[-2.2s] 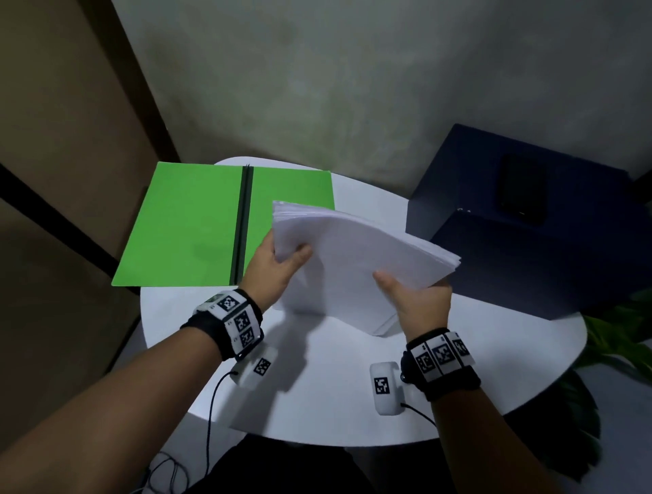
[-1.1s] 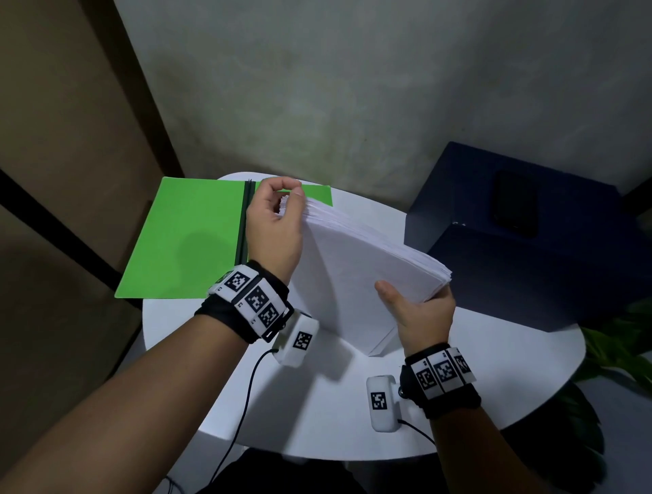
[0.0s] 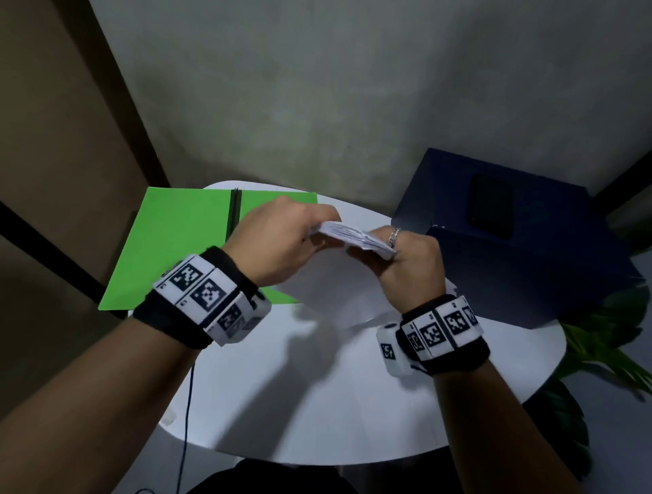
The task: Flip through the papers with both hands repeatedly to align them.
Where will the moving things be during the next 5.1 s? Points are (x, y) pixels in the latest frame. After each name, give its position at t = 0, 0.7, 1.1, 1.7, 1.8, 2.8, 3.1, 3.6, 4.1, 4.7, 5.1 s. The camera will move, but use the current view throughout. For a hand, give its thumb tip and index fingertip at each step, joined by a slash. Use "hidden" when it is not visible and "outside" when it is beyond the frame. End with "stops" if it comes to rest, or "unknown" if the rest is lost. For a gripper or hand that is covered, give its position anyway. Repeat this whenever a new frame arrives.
stack of white papers: (341, 273) (338, 214) (344, 273) (341, 277) (342, 276) (345, 273) (341, 264) (349, 281) stops
left hand: (345, 239)/(337, 226) (251, 249)/(232, 238) (302, 232)/(299, 225) (280, 213)/(294, 228) (285, 211)/(297, 222) (318, 249)/(306, 231) (314, 228)/(308, 217) (322, 252)/(303, 227) (319, 266)/(316, 246) (293, 229)/(289, 213) (270, 209)/(293, 199)
right hand: (349, 241)/(361, 240) (383, 236)/(394, 237) (388, 262)/(397, 256) (401, 262)/(409, 255) (412, 257)/(415, 251) (398, 251)/(434, 235) (383, 270)/(414, 243) (397, 285)/(416, 269) (385, 275)/(439, 247) (381, 290)/(405, 273) (380, 294)/(406, 269)

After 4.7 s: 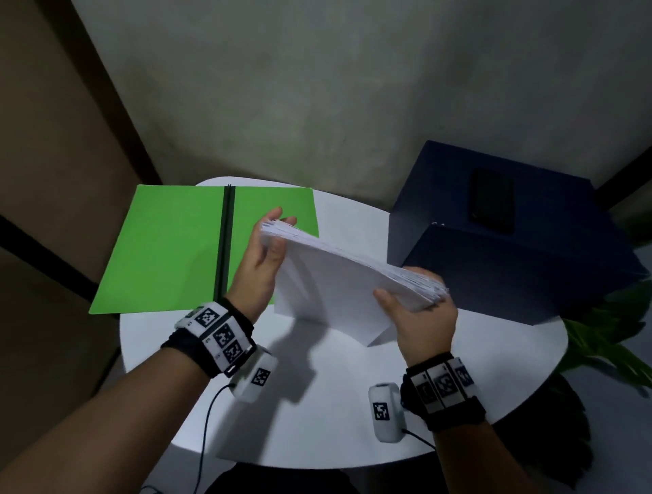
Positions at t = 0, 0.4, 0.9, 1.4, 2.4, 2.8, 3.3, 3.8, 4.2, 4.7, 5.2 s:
stack of white papers: (341, 285) (340, 283) (343, 283) (350, 285) (359, 273) (360, 269) (361, 275) (343, 258) (352, 266) (335, 303) (339, 301)
left hand: (284, 232)/(282, 213) (258, 213)/(286, 199) (259, 207)/(283, 192) (314, 240)/(290, 193) (301, 223)/(304, 214) (297, 201)/(293, 180) (349, 247)/(312, 206) (325, 224)/(315, 219) (276, 248)/(270, 231) (260, 257)/(265, 255) (279, 266)/(287, 256)
right hand: (379, 293)/(403, 275) (378, 297)/(405, 270) (381, 291)/(408, 268) (387, 290)/(418, 267) (393, 275)/(428, 253) (392, 273)/(436, 245) (389, 275)/(411, 266) (392, 254)/(441, 228) (415, 274)/(429, 269) (404, 300)/(412, 295) (405, 298)/(405, 286)

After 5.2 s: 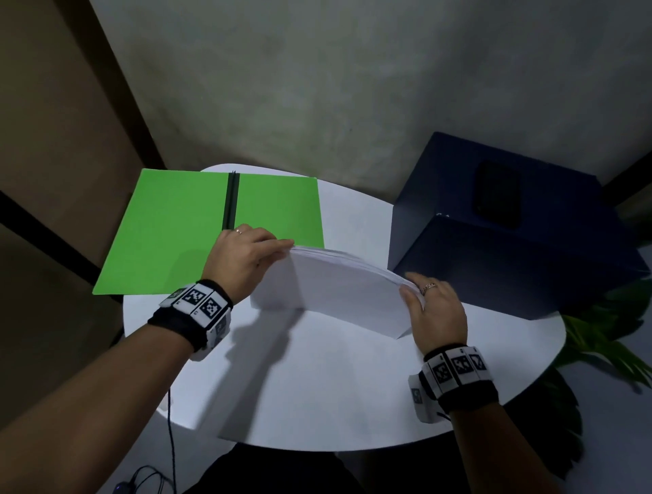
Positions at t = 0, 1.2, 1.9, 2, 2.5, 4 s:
stack of white papers: (341, 288) (341, 300) (345, 298) (342, 288) (360, 240) (345, 294)
left hand: (283, 252)/(290, 243) (280, 272)/(287, 250) (352, 273)/(343, 265) (344, 259)/(332, 254) (303, 247)/(295, 231) (280, 298)/(275, 281)
right hand: (406, 288)/(407, 276) (410, 308)/(415, 290) (399, 279)/(399, 277) (414, 265)/(431, 237) (390, 264)/(408, 252) (395, 315)/(410, 310)

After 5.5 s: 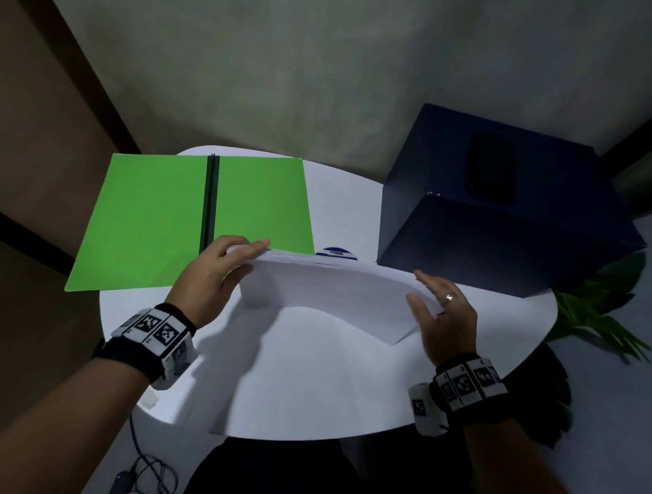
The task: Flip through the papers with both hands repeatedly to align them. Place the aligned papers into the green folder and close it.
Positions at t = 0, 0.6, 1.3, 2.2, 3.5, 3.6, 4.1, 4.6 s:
stack of white papers: (336, 288) (329, 285) (337, 284) (339, 276) (322, 289) (315, 320) (312, 311) (275, 257)
left hand: (246, 265)/(262, 239) (262, 249)/(272, 236) (254, 234)/(229, 183) (307, 285)/(299, 259) (294, 284)/(283, 283) (293, 300)/(269, 307) (266, 292)/(263, 294) (121, 259)/(73, 250)
right hand: (412, 296)/(416, 274) (404, 288)/(402, 271) (362, 264)/(364, 256) (360, 298)/(380, 280) (350, 293)/(367, 280) (348, 309)/(365, 298) (344, 311)/(347, 296) (310, 251)/(309, 233)

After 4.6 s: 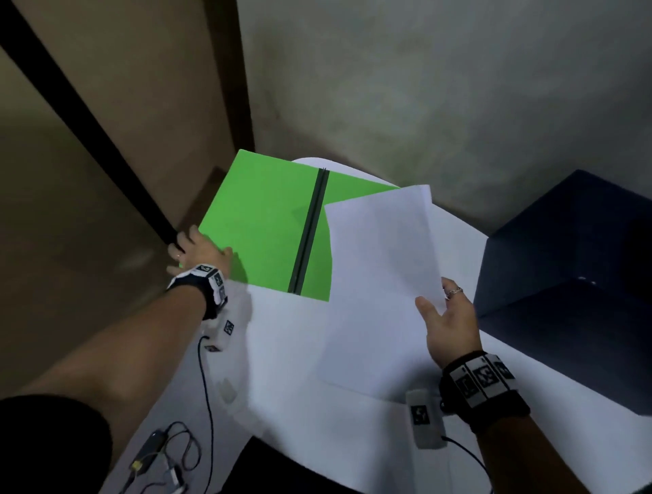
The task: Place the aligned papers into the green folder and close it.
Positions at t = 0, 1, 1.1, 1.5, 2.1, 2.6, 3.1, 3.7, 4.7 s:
stack of white papers: (381, 293) (401, 346) (401, 352) (388, 336) (372, 333) hidden hidden hidden hidden
green folder: (306, 230) (346, 311) (352, 314) (355, 313) (389, 311) (397, 336) (379, 333) (331, 230) (324, 217)
left hand: (231, 251)/(196, 232) (257, 281)/(255, 236) (279, 278)/(269, 237) (286, 261)/(286, 229) (365, 314)/(391, 284) (439, 400)/(422, 375) (326, 317)/(314, 314) (291, 231)/(278, 220) (286, 243)/(268, 212)
right hand: (421, 299)/(424, 280) (441, 357)/(450, 347) (439, 369)/(449, 364) (427, 351)/(447, 351) (416, 351)/(440, 330) (456, 338)/(420, 342) (412, 366)/(413, 357) (343, 293)/(364, 268) (330, 277)/(351, 261)

